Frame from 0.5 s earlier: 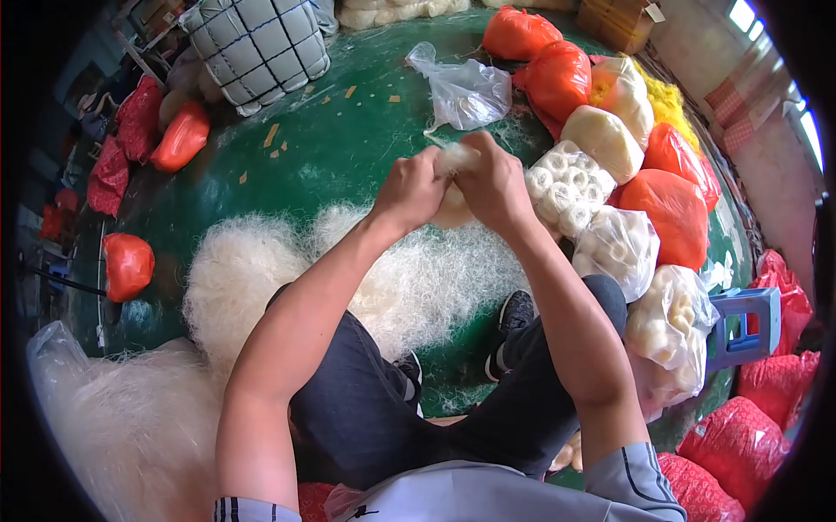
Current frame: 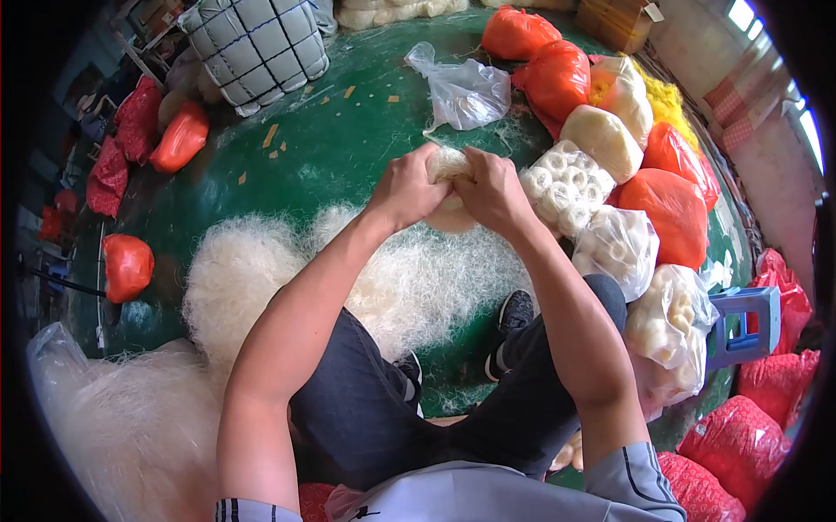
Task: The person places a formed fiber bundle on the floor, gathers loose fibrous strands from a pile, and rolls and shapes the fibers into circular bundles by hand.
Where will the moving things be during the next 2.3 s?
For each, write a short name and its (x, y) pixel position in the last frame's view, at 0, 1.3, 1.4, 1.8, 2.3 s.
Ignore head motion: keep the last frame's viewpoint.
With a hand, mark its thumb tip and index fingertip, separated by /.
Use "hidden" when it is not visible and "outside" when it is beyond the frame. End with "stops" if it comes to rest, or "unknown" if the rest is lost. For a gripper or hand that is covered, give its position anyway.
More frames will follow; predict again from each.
cream rolled fiber bundle: (449, 179) (445, 206) (445, 193) (454, 180) (455, 173)
left hand: (448, 176)/(443, 162) (447, 196)/(442, 190) (445, 188)/(439, 184) (449, 171)/(445, 164) (443, 165)/(444, 156)
right hand: (462, 177)/(464, 159) (456, 187)/(454, 177) (457, 183)/(458, 169) (459, 172)/(468, 163) (462, 172)/(467, 164)

